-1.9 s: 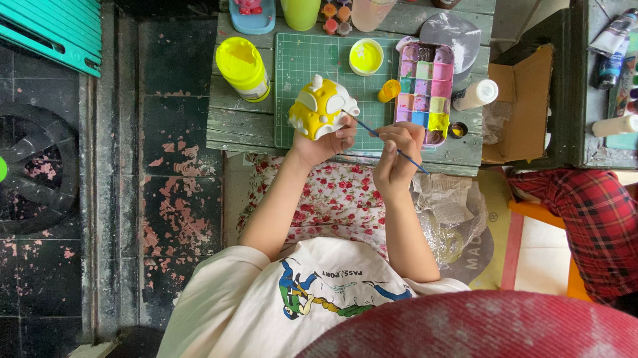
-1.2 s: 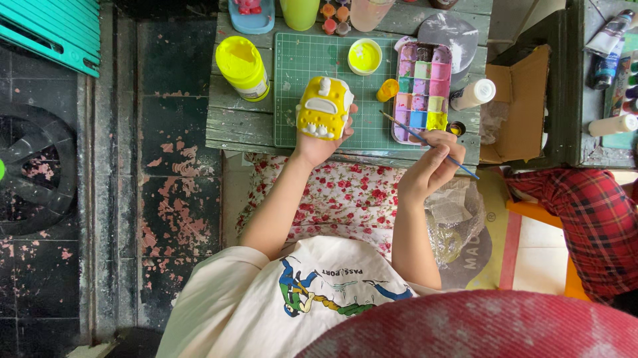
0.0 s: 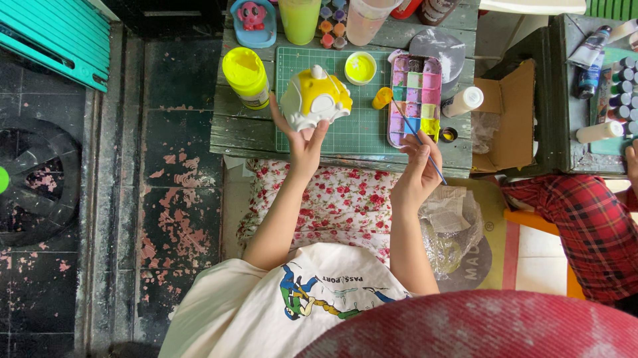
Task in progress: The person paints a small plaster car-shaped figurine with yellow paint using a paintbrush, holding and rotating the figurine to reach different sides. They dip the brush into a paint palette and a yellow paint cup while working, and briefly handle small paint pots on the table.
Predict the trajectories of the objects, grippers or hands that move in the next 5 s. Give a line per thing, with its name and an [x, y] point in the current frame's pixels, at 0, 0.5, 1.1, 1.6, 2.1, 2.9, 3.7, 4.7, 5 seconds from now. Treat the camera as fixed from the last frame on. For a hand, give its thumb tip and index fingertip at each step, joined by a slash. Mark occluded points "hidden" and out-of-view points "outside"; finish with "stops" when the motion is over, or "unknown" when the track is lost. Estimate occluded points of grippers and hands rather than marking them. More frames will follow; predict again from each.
yellow and white plaster car figurine: [316, 98] [317, 101] [317, 108] [318, 108] stops
thin blue paintbrush: [419, 140] [432, 143] [438, 134] [408, 102] [411, 127] [376, 131] [373, 134] stops
left hand: [322, 122]/[272, 97] [329, 125]/[287, 88] [322, 130]/[296, 91] [324, 130]/[299, 93] [328, 132]/[306, 98] [323, 133]/[305, 95] stops
right hand: [426, 149]/[421, 133] [438, 149]/[434, 138] [445, 135]/[441, 131] [406, 98]/[407, 101] [421, 121]/[416, 122] [375, 126]/[375, 128] [374, 131]/[373, 129] [370, 136]/[370, 136] [372, 135]/[370, 134]

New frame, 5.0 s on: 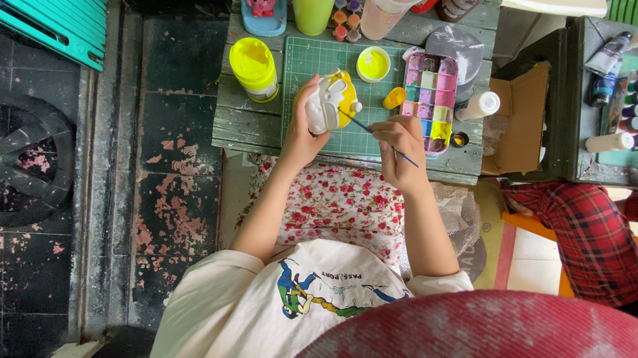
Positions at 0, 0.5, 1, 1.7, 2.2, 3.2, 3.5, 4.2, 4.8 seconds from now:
thin blue paintbrush: [378, 137] [382, 144] [381, 141] [383, 138] [388, 136] [396, 133] [402, 128] [402, 125] [454, 109]
left hand: [329, 130]/[316, 86] [329, 129]/[316, 86] [329, 130]/[316, 86] [331, 131]/[320, 89] [332, 132]/[323, 95] stops
right hand: [380, 136]/[379, 135] [381, 137]/[381, 137] [383, 138]/[382, 137] [382, 134]/[380, 134] [388, 130]/[386, 132] [401, 127]/[397, 127] [408, 122]/[400, 122] [407, 117]/[399, 118] [464, 100]/[456, 108]

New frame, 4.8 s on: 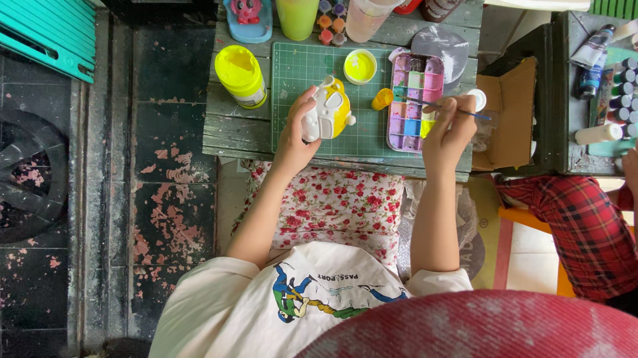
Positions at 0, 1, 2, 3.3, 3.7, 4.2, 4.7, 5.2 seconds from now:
thin blue paintbrush: [444, 107] [442, 111] [388, 132] [379, 143] [379, 146] [379, 148] [374, 146] [373, 148]
right hand: [452, 98]/[445, 106] [459, 105]/[447, 106] [400, 128]/[390, 127] [383, 140]/[381, 141] [381, 141]/[380, 142] [386, 144]/[382, 145] [381, 145]/[378, 145] [380, 147]/[377, 147]

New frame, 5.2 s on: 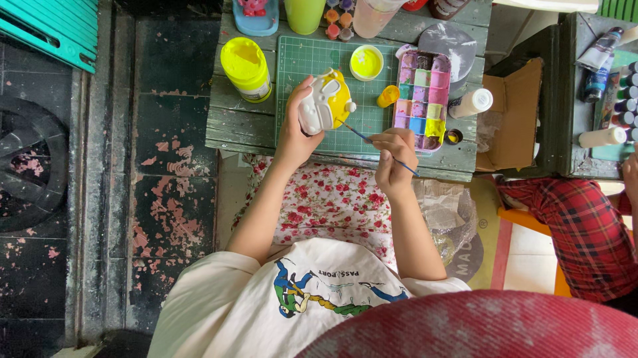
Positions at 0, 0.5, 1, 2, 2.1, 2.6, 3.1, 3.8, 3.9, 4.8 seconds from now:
thin blue paintbrush: [377, 146] [377, 150] [379, 137] [393, 134] [395, 129] [393, 126] [400, 124] [388, 133] stops
left hand: [326, 129]/[311, 90] [324, 127]/[308, 88] [326, 129]/[311, 92] [325, 130]/[315, 94] [326, 131]/[315, 96] [326, 132]/[318, 98] stops
right hand: [384, 145]/[380, 145] [383, 144]/[379, 145] [383, 134]/[378, 134] [402, 130]/[392, 129] [408, 126]/[396, 123] [403, 122]/[390, 118] [411, 118]/[398, 118] [397, 127]/[391, 128] [392, 129]/[385, 132] [389, 128]/[386, 130]

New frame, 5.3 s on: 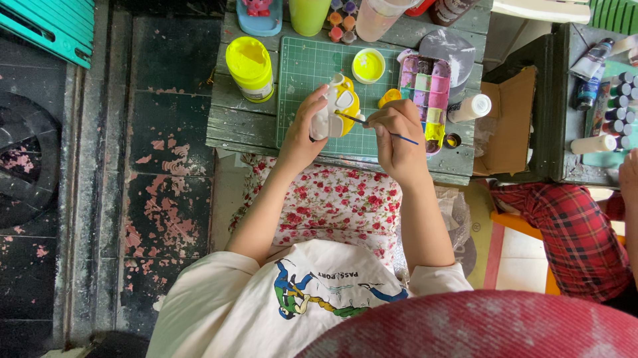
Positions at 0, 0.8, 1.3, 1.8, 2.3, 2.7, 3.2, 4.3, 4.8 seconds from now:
thin blue paintbrush: [377, 128] [374, 120] [383, 117] [385, 114] [381, 112] [385, 111] [396, 112] [401, 112] [405, 110]
right hand: [376, 120]/[375, 125] [371, 115]/[371, 116] [382, 104]/[384, 111] [384, 104]/[384, 111] [381, 105]/[380, 109] [388, 102]/[383, 108] [403, 102]/[394, 108] [407, 99]/[397, 105] [412, 98]/[403, 103]

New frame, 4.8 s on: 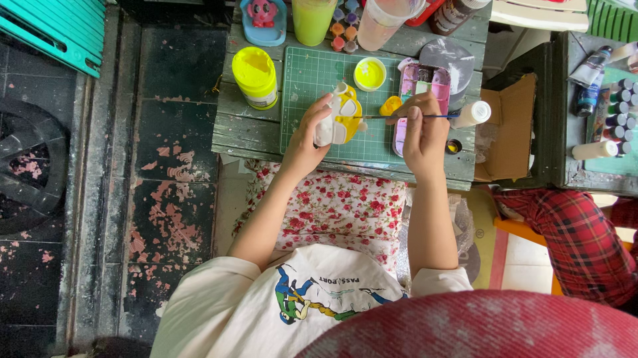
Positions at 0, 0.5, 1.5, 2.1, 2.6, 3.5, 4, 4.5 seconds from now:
yellow and white plaster car figurine: [338, 116] [338, 116] [330, 120] [295, 134] [300, 139] [302, 140] [314, 133] [322, 119]
thin blue paintbrush: [406, 116] [440, 122] [448, 138] [436, 141] [374, 152] [385, 151] [420, 149] [427, 145]
left hand: [332, 141]/[330, 111] [331, 141]/[329, 112] [331, 152]/[307, 93] [267, 105]/[311, 98] [289, 99]/[332, 108] [285, 104]/[337, 115] [292, 99]/[327, 104] [298, 95]/[340, 94]
right hand: [413, 105]/[404, 109] [456, 119]/[440, 118] [472, 140]/[455, 139] [456, 140]/[439, 140] [386, 150]/[377, 149] [397, 148]/[386, 147] [439, 149]/[426, 146] [450, 151]/[437, 146]

